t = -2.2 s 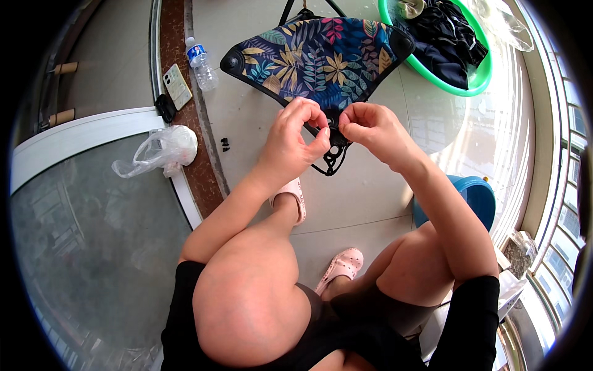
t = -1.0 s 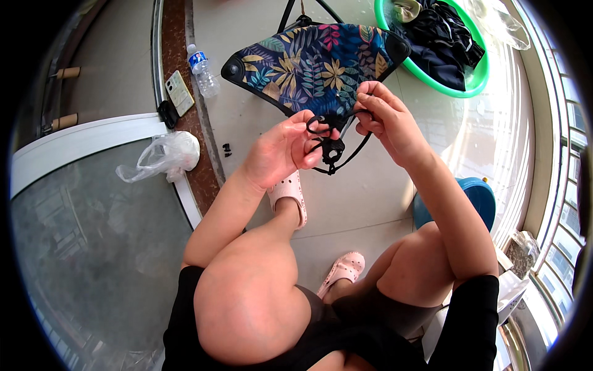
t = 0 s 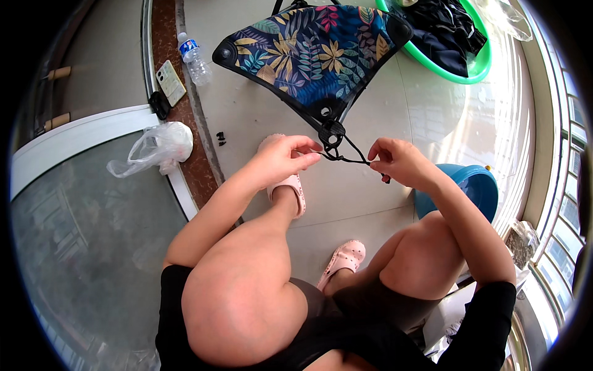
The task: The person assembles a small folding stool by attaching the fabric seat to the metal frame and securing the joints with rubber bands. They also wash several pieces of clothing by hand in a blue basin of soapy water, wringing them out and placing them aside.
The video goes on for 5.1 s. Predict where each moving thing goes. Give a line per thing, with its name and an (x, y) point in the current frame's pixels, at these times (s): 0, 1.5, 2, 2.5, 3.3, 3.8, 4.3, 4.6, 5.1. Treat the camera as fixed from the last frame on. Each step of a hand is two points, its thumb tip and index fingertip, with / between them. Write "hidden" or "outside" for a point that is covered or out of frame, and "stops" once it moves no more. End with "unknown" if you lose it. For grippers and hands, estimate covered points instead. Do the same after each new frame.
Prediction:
folding stool with leaf-print seat: (312, 54) (312, 54) (312, 54) (314, 30) (309, 32) (309, 32) (309, 32) (306, 31) (307, 39)
black cord: (346, 159) (327, 132) (348, 118) (341, 123) (338, 117) (326, 119) (321, 110) (323, 109) (325, 93)
left hand: (315, 156)/(318, 151) (245, 119)/(268, 111) (270, 126)/(272, 122) (327, 109)/(328, 110) (301, 89)/(302, 88) (272, 107)/(287, 112) (266, 82)/(266, 80) (307, 92)/(306, 87) (315, 119)/(314, 115)
right hand: (374, 164)/(371, 158) (347, 103)/(347, 115) (356, 111)/(352, 121) (339, 111)/(338, 118) (370, 75)/(363, 80) (392, 93)/(368, 88) (375, 58)/(365, 61) (340, 40)/(330, 50) (322, 57)/(312, 50)

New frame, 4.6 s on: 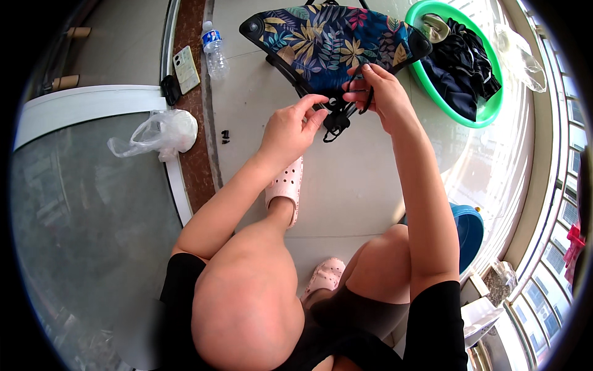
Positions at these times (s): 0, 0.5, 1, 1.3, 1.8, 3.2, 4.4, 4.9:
folding stool with leaf-print seat: (334, 49) (332, 57) (325, 66) stops
black cord: (334, 130) (337, 113) (324, 121) (324, 121) (315, 120) hidden (169, 194) (201, 177)
left hand: (323, 111)/(323, 105) (324, 138)/(324, 134) (319, 92)/(316, 89) (289, 131)/(285, 139) (295, 142)/(303, 134) (468, 261)/(461, 259) (164, 186)/(164, 189) (244, 142)/(238, 133)
right hand: (365, 66)/(352, 73) (342, 78)/(334, 68) (356, 128)/(350, 128) (345, 143)/(343, 136) (325, 146)/(323, 137) unknown

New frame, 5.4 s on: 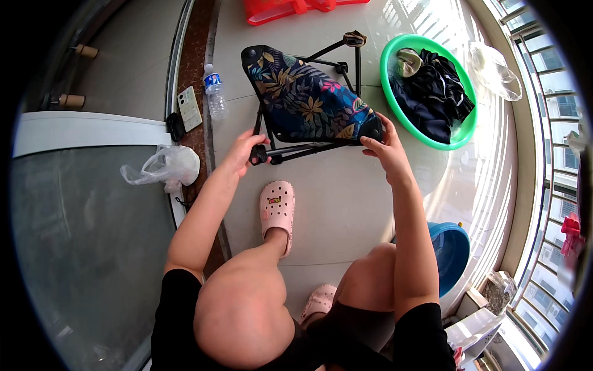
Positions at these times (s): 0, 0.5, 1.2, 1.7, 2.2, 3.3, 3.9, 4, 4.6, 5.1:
folding stool with leaf-print seat: (308, 102) (289, 113) (324, 106) (324, 106) (329, 104) (324, 94) (318, 97) (317, 95) (318, 90) (314, 88)
tan cord: (355, 39) (355, 39) (394, 165) (374, 173) (373, 171) (364, 159) (362, 162) (362, 160) (370, 155) (368, 154)
left hand: (261, 133)/(262, 135) (233, 82)/(233, 79) (313, 163)/(333, 156) (323, 158)/(334, 148) (362, 176)/(372, 149) (359, 166)/(362, 139) (357, 169)/(359, 142) (358, 167)/(360, 141) (364, 160)/(365, 134) (361, 161)/(362, 134)
right hand: (360, 136)/(371, 121) (349, 181)/(349, 174) (409, 171)/(403, 170) (389, 178)/(387, 176) (384, 179)/(387, 178) (384, 162)/(375, 159) (374, 171)/(378, 172) (374, 169)/(378, 170) (388, 164)/(394, 158) (381, 161)/(387, 162)

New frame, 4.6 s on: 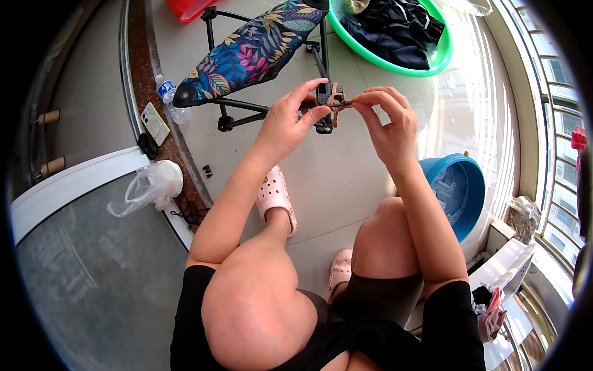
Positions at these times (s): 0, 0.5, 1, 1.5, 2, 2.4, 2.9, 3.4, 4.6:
folding stool with leaf-print seat: (256, 54) (253, 54) (251, 54) (248, 51) (254, 66) stops
tan cord: (337, 102) (335, 102) (346, 107) (326, 97) (336, 124) (338, 129) (339, 121) (331, 121) (325, 120)
left hand: (332, 109)/(325, 82) (330, 111)/(323, 83) (329, 110)/(323, 84) (321, 107)/(315, 80) (313, 119)/(309, 115) (344, 143)/(344, 149) (324, 139)/(323, 142) (316, 114)/(327, 123) (309, 118)/(321, 127)
right hand: (360, 106)/(365, 96) (352, 105)/(359, 104) (372, 102)/(371, 106) (341, 111)/(348, 105) (342, 126)/(341, 125) (349, 149)/(347, 143) (357, 126)/(355, 134) (335, 119)/(341, 125) (336, 114)/(334, 121)

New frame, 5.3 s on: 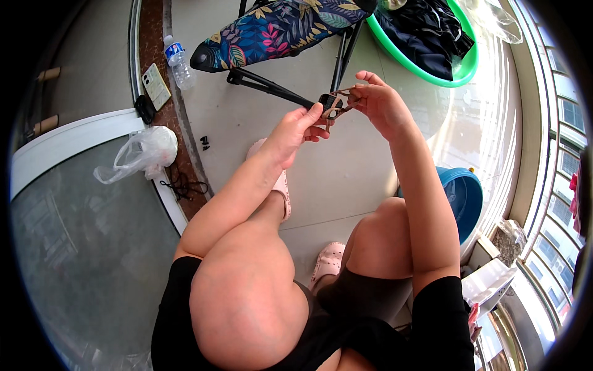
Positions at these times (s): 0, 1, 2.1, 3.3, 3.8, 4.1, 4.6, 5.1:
tan cord: (341, 103) (328, 110) (321, 115) (328, 114) (336, 123) (329, 127) (323, 131) (332, 113)
left hand: (318, 103)/(327, 117) (310, 119)/(309, 128) (310, 118)/(303, 118) (311, 81)/(305, 79) (326, 118)/(329, 128) (321, 133)/(316, 137) (291, 149)/(281, 153) (324, 120)/(320, 113)
right hand: (357, 86)/(355, 76) (359, 72)/(353, 80) (332, 97)/(322, 107) (342, 122)/(348, 136) (336, 135)/(349, 147) (340, 109)/(351, 117) (357, 137)/(357, 138) (340, 116)/(344, 129)

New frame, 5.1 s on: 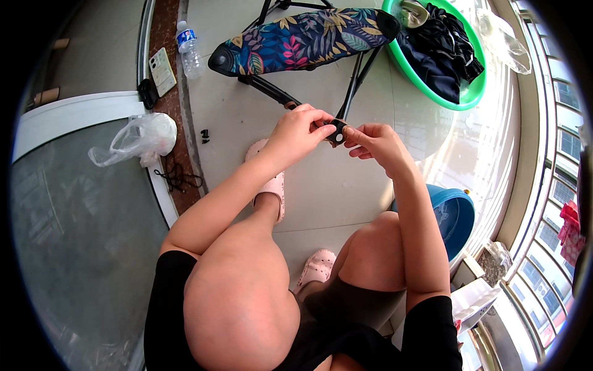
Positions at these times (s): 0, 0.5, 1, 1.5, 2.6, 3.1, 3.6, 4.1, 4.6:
tan cord: (341, 122) (338, 140) (325, 142) (336, 142) (340, 132) (343, 122) (339, 109) (337, 132) (343, 141)
left hand: (332, 128)/(328, 121) (330, 126)/(326, 121) (326, 115)/(322, 115) (327, 133)/(327, 135) (331, 123)/(334, 137) (318, 116)/(322, 128) (313, 114)/(311, 128) (323, 110)/(320, 107) (318, 146)/(319, 147)
right hand: (349, 127)/(350, 139) (346, 135)/(351, 141) (349, 155)/(354, 158) (343, 136)/(348, 142) (347, 136)/(353, 139) (357, 128)/(360, 129) (369, 89)/(360, 93) (338, 116)/(348, 116) (367, 147)/(369, 146)

